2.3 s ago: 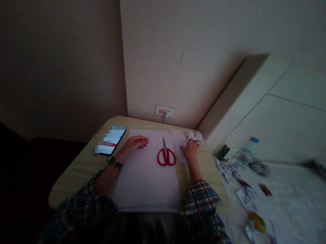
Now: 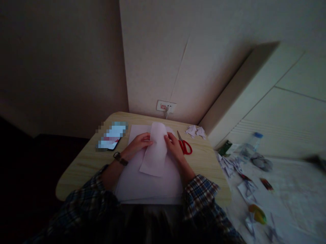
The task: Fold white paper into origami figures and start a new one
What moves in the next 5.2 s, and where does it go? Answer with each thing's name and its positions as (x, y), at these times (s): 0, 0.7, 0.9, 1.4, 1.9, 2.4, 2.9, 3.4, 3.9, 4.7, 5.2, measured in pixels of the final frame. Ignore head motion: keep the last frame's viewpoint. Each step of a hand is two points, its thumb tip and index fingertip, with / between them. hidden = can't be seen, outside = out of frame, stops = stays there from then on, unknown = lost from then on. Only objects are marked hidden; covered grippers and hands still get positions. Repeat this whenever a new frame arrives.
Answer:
small white paper strip: (155, 150) (159, 155) (159, 155) (155, 155) (157, 154) (155, 153) (154, 155) (156, 160) (153, 156) (155, 153) (152, 154)
right hand: (166, 135)/(163, 134) (166, 136)/(164, 135) (165, 137)/(162, 133) (164, 144)/(157, 131) (159, 144)/(154, 131) (158, 144)/(151, 133) (163, 141)/(157, 130) (163, 142)/(159, 133) (165, 137)/(162, 126) (162, 141)/(153, 130) (160, 143)/(151, 133)

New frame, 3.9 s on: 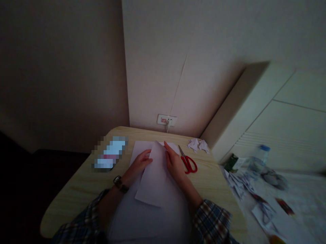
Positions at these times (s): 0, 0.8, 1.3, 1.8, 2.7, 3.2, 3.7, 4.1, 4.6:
small white paper strip: (153, 176) (155, 172) (152, 173) (155, 182) (155, 182) (156, 181) (155, 184) (155, 183) (154, 182)
left hand: (154, 159)/(155, 152) (154, 155)/(153, 156) (155, 154)/(152, 157) (160, 161)/(156, 165) (159, 161)/(156, 167) (159, 160)/(156, 167) (160, 161)/(157, 168) (160, 161)/(156, 168) (160, 160)/(159, 166)
right hand: (166, 153)/(163, 141) (163, 158)/(154, 147) (160, 160)/(151, 150) (158, 152)/(159, 156) (162, 151)/(164, 156) (161, 152)/(165, 156) (163, 150)/(166, 156) stops

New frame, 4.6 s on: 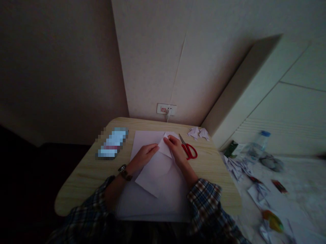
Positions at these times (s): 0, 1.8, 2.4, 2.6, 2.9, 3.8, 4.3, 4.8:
small white paper strip: (155, 167) (127, 174) (147, 159) (158, 158) (160, 160) (161, 167) (163, 172) (164, 167)
stack of large white sheets: (150, 201) (115, 154) (105, 152) stops
smartphone: (113, 144) (119, 134) (125, 135) (125, 136) (123, 140) stops
left hand: (161, 147)/(160, 153) (125, 142)/(108, 127) (129, 145)/(115, 128) (130, 145)/(114, 129) (143, 137)/(137, 125) (167, 150)/(162, 155) (167, 145)/(169, 150) (164, 145)/(162, 144)
right hand: (164, 138)/(167, 144) (142, 142)/(140, 138) (161, 134)/(157, 133) (171, 135)/(168, 135) (169, 136)/(171, 141) (167, 137)/(168, 140) (172, 138)/(169, 142) (168, 140)/(163, 137)

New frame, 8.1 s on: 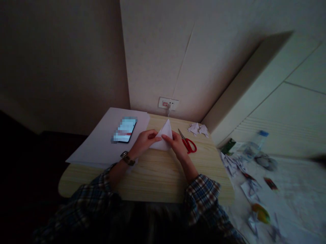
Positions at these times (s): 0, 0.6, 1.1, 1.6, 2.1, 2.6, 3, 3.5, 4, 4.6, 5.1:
small white paper strip: (164, 137) (165, 136) (165, 136) (164, 136) (162, 138) (159, 146) (158, 146) (159, 156) (158, 159) (159, 156) (159, 159)
left hand: (164, 138)/(159, 140) (164, 138)/(160, 137) (163, 137)/(160, 137) (162, 136)/(158, 138) (159, 134)/(155, 137) (158, 132)/(154, 134) (158, 132)/(155, 135) (163, 140)/(160, 142) (164, 143)/(161, 145) (162, 139)/(159, 141) (162, 140)/(160, 138)
right hand: (162, 135)/(162, 135) (163, 134)/(163, 135) (163, 134)/(163, 134) (167, 132)/(171, 137) (169, 131)/(170, 137) (169, 131)/(170, 138) (168, 133)/(169, 138) (167, 133)/(169, 138) (173, 130)/(174, 137) (170, 131)/(173, 138) (165, 135)/(167, 141)

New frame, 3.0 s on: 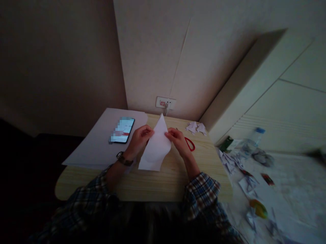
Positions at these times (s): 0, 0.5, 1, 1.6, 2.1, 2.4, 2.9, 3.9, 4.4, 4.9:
small white paper strip: (156, 146) (157, 156) (156, 158) (157, 156) (158, 159) (156, 161) (157, 156) (156, 153) (157, 157) (153, 152)
left hand: (156, 132)/(152, 135) (161, 140)/(158, 142) (162, 142)/(159, 144) (160, 139)/(157, 141) (160, 139)/(158, 138) (157, 133)/(150, 136) (155, 131)/(147, 136) (152, 128)/(148, 131) (159, 137)/(155, 136) (159, 134)/(155, 135)
right hand: (165, 133)/(167, 137) (165, 132)/(167, 137) (171, 129)/(172, 136) (168, 130)/(171, 137) (163, 134)/(165, 141) (158, 137)/(161, 143) (160, 136)/(160, 139) stops

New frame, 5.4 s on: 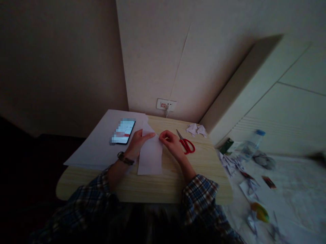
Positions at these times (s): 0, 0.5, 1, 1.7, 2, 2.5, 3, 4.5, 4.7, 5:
small white paper strip: (151, 152) (162, 149) (161, 156) (163, 150) (164, 150) (163, 152) (163, 158) (161, 155) (158, 152) (159, 147)
left hand: (157, 134)/(153, 135) (153, 130)/(150, 126) (157, 137)/(158, 137) (149, 130)/(149, 129) (148, 130)/(148, 131) (150, 132)/(151, 133) (156, 137)/(158, 138) (145, 126)/(148, 126) (139, 122)/(141, 122) (156, 135)/(156, 135)
right hand: (160, 138)/(161, 139) (167, 134)/(167, 135) (161, 138)/(160, 137) (168, 135)/(166, 134) (168, 135)/(167, 134) (165, 137)/(164, 136) (161, 139)/(159, 139) (161, 138)/(160, 139) (162, 135)/(163, 137) (166, 132)/(168, 135)

